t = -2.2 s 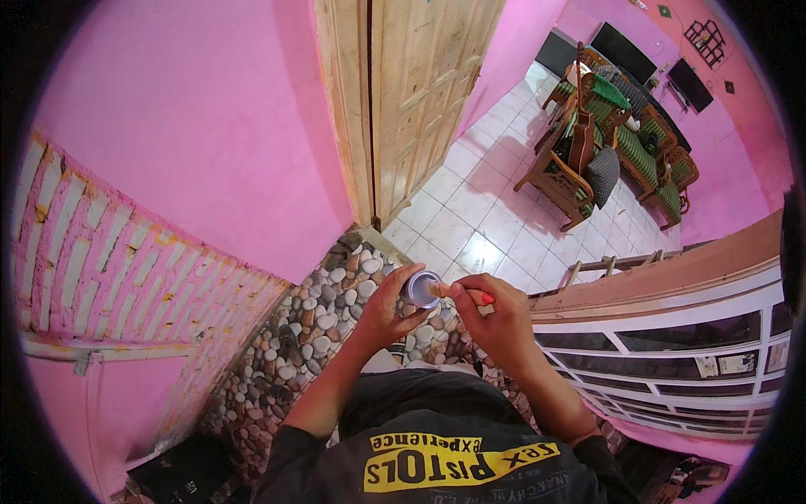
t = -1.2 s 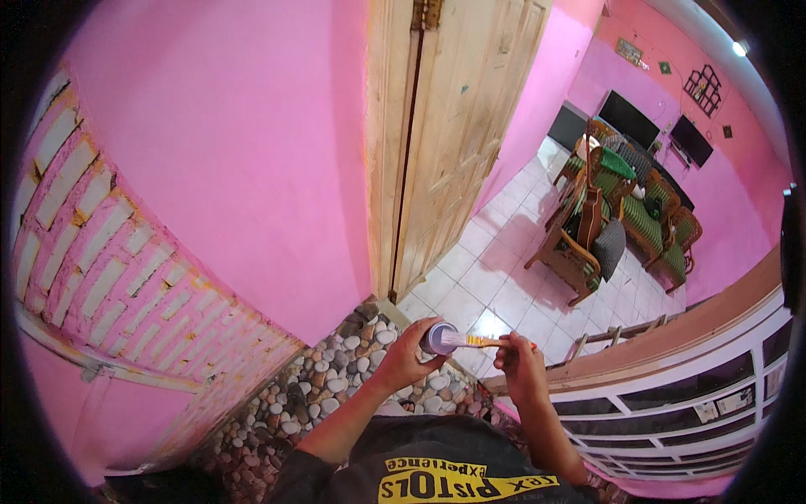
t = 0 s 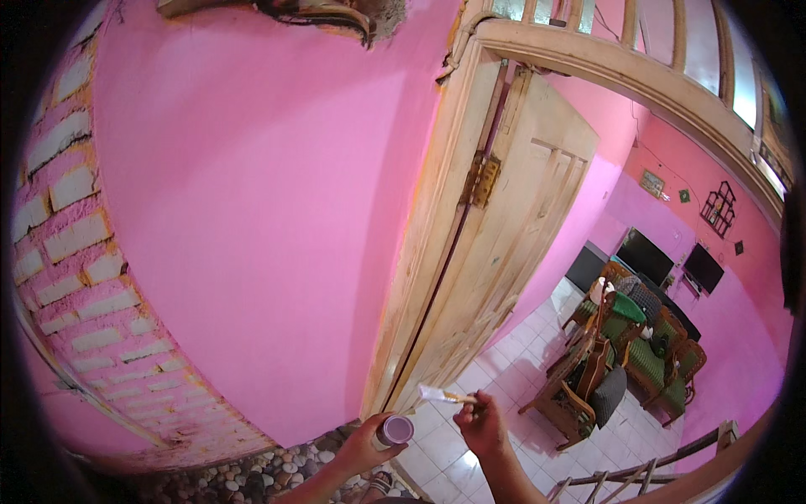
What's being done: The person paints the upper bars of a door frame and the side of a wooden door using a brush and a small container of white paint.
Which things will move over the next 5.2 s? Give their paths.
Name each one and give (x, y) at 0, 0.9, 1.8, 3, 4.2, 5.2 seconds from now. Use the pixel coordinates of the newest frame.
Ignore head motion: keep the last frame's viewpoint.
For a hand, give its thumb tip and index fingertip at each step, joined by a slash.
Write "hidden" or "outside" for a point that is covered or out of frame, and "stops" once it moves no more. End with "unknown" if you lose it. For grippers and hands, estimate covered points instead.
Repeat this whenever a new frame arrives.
small paint can: (394, 431) (346, 412) (336, 409) (337, 409) (333, 409) (338, 388)
wooden paintbrush with red tip: (453, 398) (493, 107) (465, 106) (494, 45) (456, 124) (427, 259)
left hand: (407, 447)/(394, 415) (357, 425)/(346, 396) (340, 422)/(337, 394) (343, 423)/(339, 394) (340, 423)/(336, 393) (343, 406)/(340, 372)
right hand: (481, 394)/(474, 396) (504, 100)/(507, 102) (473, 98)/(481, 100) (490, 41)/(502, 50) (452, 135)/(462, 134) (428, 263)/(434, 263)

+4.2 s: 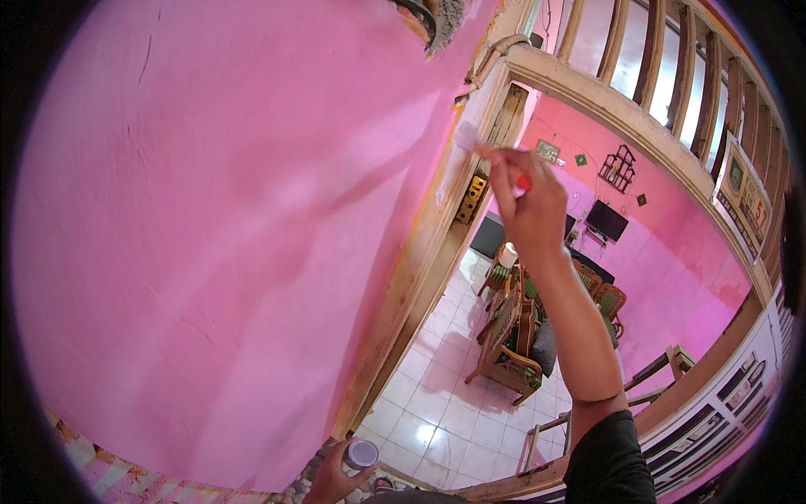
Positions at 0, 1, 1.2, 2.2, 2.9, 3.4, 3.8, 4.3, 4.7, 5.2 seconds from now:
small paint can: (360, 456) (361, 437) (362, 424) (369, 425) (371, 418) (411, 412) (417, 406) (411, 390) (391, 379) (379, 418)
wooden paintbrush with red tip: (494, 157) (459, 297) (443, 385) (411, 414) (413, 409) (435, 396) (441, 393) (441, 377) (438, 336) (466, 268)
left hand: (375, 466)/(355, 440) (375, 451)/(355, 421) (374, 439)/(356, 406) (380, 442)/(364, 408) (386, 431)/(366, 400) (424, 421)/(404, 396) (432, 415)/(410, 391) (428, 398)/(404, 374) (408, 391)/(385, 364) (394, 432)/(374, 399)
right hand: (491, 170)/(497, 168) (464, 302)/(466, 299) (460, 380)/(458, 375) (414, 412)/(415, 407) (436, 391)/(428, 400) (454, 379)/(448, 386) (458, 375)/(455, 381) (460, 361)/(457, 368) (465, 324)/(459, 330) (475, 268)/(476, 267)

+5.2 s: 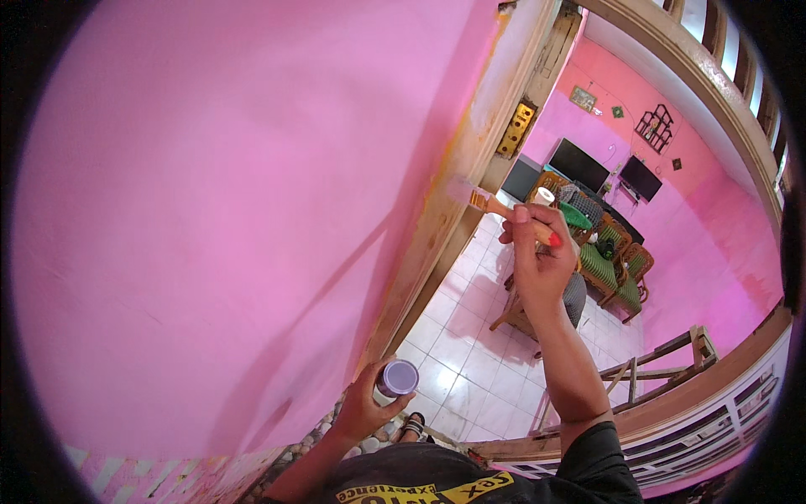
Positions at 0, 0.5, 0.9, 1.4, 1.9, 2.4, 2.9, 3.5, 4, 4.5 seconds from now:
small paint can: (397, 381) (386, 389) (383, 391) (384, 392) (381, 390) (378, 390) (378, 395) stops
wooden paintbrush with red tip: (506, 213) (485, 217) (527, 146) (539, 114) (533, 116) (559, 84) (564, 90) (610, 9) (586, 60) (528, 164)
left hand: (413, 396)/(393, 359) (404, 404)/(383, 370) (402, 405)/(380, 373) (401, 405)/(379, 373) (399, 407)/(378, 375) (397, 406)/(375, 376) (396, 410)/(373, 378) (396, 410)/(374, 381) (388, 407)/(366, 378) (389, 410)/(367, 379)
right hand: (518, 214)/(519, 213) (492, 218)/(498, 216) (544, 149)/(550, 145) (547, 121)/(552, 119) (526, 132)/(536, 128) (568, 96)/(577, 96) (573, 86)/(577, 91) (627, 1)/(622, 8) (599, 56)/(599, 63) (539, 177)/(545, 175)

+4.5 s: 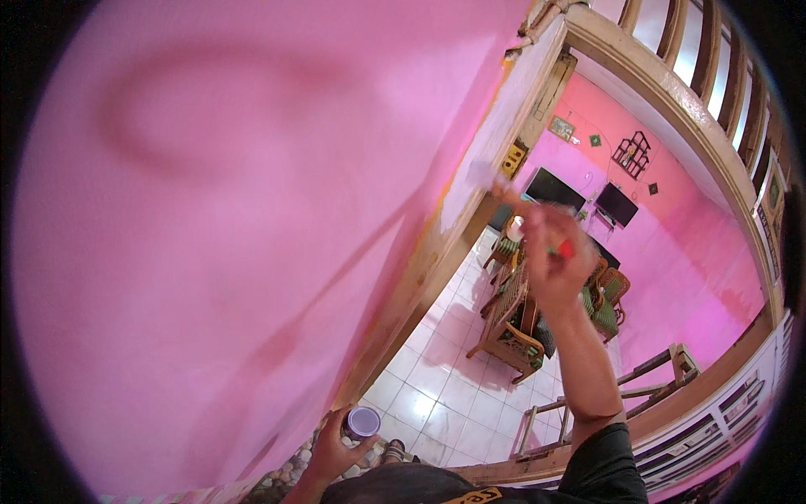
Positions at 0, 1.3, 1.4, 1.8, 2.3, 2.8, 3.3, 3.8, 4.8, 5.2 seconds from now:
wooden paintbrush with red tip: (520, 207) (474, 250) (490, 231) (511, 200) (525, 184) (542, 186) (484, 241) (583, 81) (434, 309) (462, 281)
left hand: (379, 438)/(355, 408) (389, 438)/(366, 407) (389, 438)/(366, 407) (386, 439)/(362, 407) (385, 437)/(362, 406) (387, 436)/(366, 406) (386, 438)/(365, 407) (390, 437)/(367, 405) (388, 446)/(366, 413) (391, 450)/(368, 415)
right hand: (530, 219)/(535, 217) (465, 269)/(475, 256) (477, 252)/(490, 239) (494, 224)/(504, 218) (523, 193)/(532, 190) (544, 198)/(548, 187) (489, 259)/(489, 235) (573, 109)/(576, 76) (439, 337)/(432, 317) (456, 302)/(462, 281)

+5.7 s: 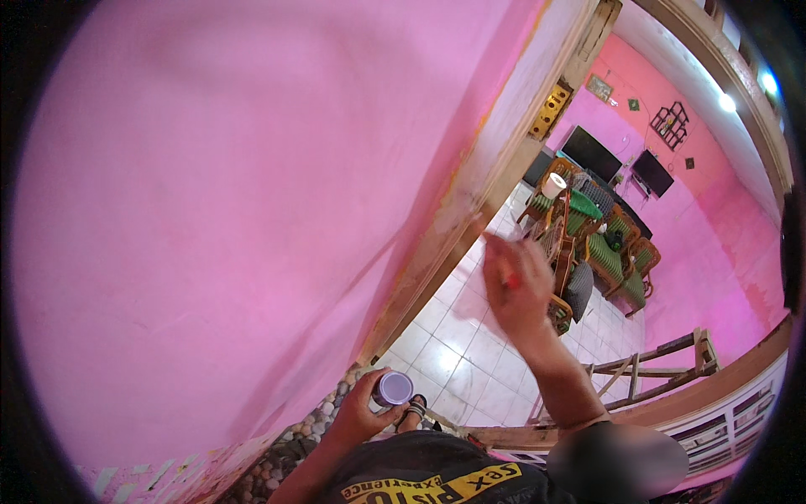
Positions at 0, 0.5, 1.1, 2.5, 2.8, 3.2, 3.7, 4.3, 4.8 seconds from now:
small paint can: (392, 389) (391, 391) (386, 390) (396, 375) (400, 366) (405, 350) (374, 385) (364, 400) (365, 401)
wooden paintbrush with red tip: (491, 242) (467, 263) (493, 242) (449, 369) (457, 361) (461, 344) (449, 295) (430, 298) (432, 287)
left hand: (408, 407)/(389, 370) (408, 411)/(387, 372) (400, 410)/(381, 371) (407, 394)/(392, 355) (412, 384)/(396, 344) (419, 369)/(403, 330) (389, 400)/(370, 366) (379, 414)/(359, 382) unknown
right hand: (484, 253)/(491, 237) (467, 269)/(470, 257) (501, 254)/(504, 246) (459, 362)/(458, 360) (485, 347)/(476, 353) (494, 340)/(485, 342) (455, 303)/(455, 293) (432, 306)/(434, 297) (436, 295)/(436, 286)

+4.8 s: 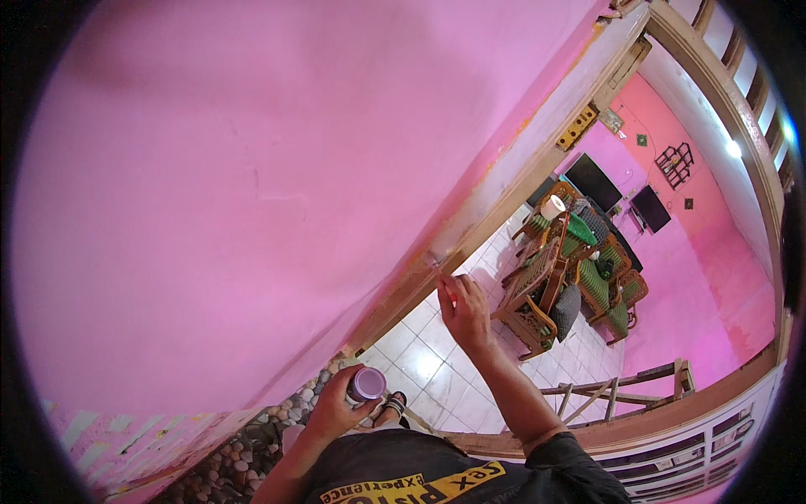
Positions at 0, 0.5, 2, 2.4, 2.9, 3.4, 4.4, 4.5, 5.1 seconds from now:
small paint can: (363, 384) (363, 386) (371, 382) (371, 381) (363, 382) (359, 382) (364, 371) (365, 365) (405, 351)
wooden paintbrush with red tip: (442, 276) (450, 271) (489, 251) (469, 268) (465, 268) (453, 272) (482, 276) (480, 302) (460, 345)
right hand: (445, 284)/(447, 276) (454, 277)/(456, 267) (489, 278)/(488, 258) (463, 293)/(465, 275) (455, 285)/(460, 272) (449, 284)/(452, 273) (497, 282)/(493, 278) (507, 298)/(499, 298) (461, 341)/(464, 336)

